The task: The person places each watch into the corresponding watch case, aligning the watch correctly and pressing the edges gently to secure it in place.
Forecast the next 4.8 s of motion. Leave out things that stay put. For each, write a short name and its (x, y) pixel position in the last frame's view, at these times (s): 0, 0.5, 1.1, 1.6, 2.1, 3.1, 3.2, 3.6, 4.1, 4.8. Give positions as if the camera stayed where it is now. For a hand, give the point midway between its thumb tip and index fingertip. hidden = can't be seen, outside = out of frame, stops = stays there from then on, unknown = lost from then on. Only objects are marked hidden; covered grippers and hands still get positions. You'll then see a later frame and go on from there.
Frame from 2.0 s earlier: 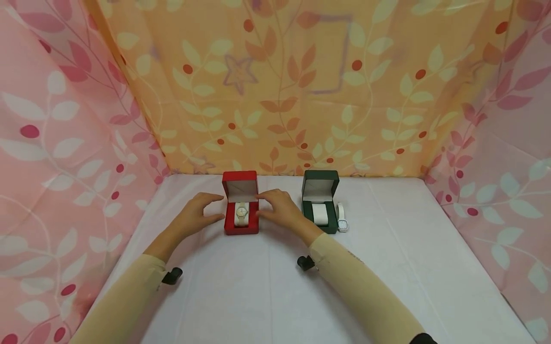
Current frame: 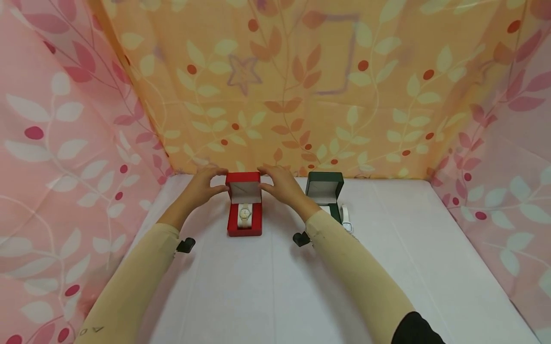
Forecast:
left hand: (226, 181) (227, 180) (227, 182) (226, 185) (225, 188) (225, 196) (226, 197) (225, 200) (225, 203) (225, 209)
right hand: (256, 178) (256, 178) (255, 181) (255, 185) (255, 187) (255, 195) (255, 196) (256, 199) (256, 203) (256, 209)

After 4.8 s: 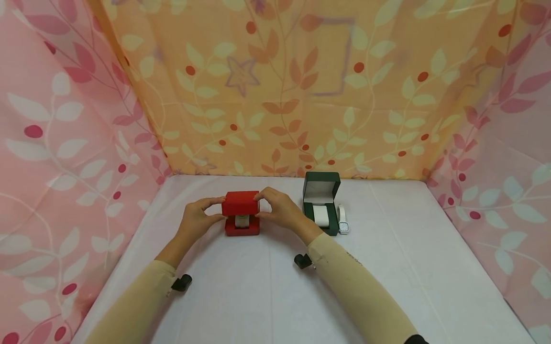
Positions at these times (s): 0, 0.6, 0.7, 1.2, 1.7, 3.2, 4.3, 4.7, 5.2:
left hand: (223, 209) (224, 210) (225, 210) (227, 212) (226, 213) (228, 213) (228, 215) (226, 215) (235, 207)

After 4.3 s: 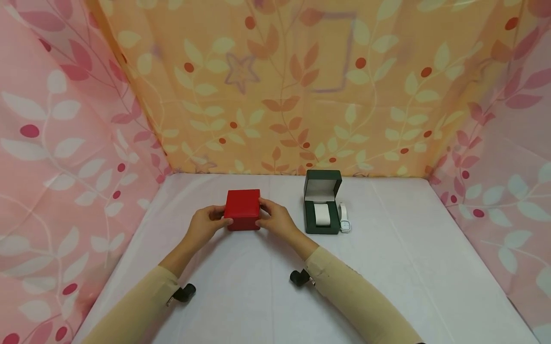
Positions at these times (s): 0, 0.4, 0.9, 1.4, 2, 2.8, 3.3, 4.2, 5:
left hand: (228, 214) (226, 214) (235, 206) (260, 213) (277, 214) (300, 216) (311, 214) (322, 211) (323, 212)
right hand: (256, 210) (253, 212) (256, 211) (277, 211) (312, 212) (343, 206) (355, 203) (353, 206) (351, 215)

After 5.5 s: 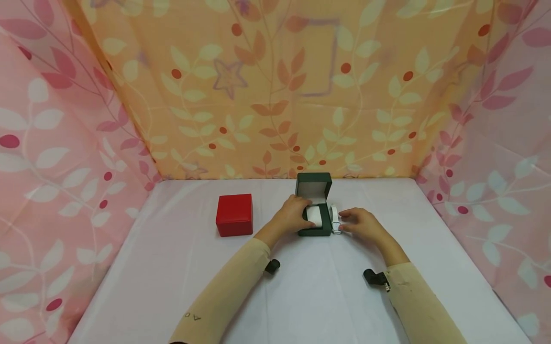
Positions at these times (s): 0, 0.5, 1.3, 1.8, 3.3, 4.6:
white square-faced watch: (336, 223) (335, 222) (336, 220) (338, 217) (317, 218) (289, 218)
white watch cushion: (314, 216) (314, 217) (316, 215) (316, 213) (291, 216) (279, 218)
left hand: (313, 215) (313, 218) (314, 217) (314, 215) (291, 218) (278, 222)
right hand: (340, 222) (338, 223) (338, 224) (340, 219) (318, 218) (290, 215)

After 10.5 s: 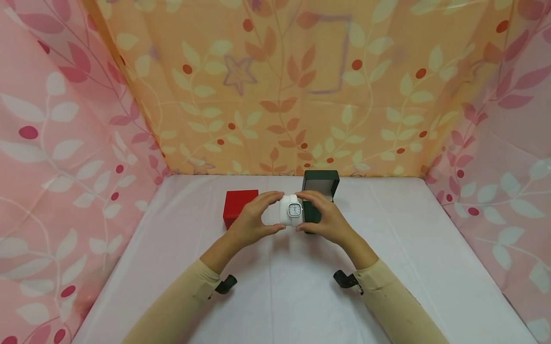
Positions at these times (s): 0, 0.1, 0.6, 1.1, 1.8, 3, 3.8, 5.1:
white square-faced watch: (294, 210) (294, 210) (293, 210) (293, 209) (292, 210) (294, 210) (301, 208) (317, 210)
white watch cushion: (291, 209) (291, 209) (290, 210) (291, 209) (292, 210) (293, 209) (299, 208) (315, 211)
right hand: (296, 213) (295, 213) (294, 213) (294, 213) (293, 212) (296, 212) (303, 211) (321, 213)

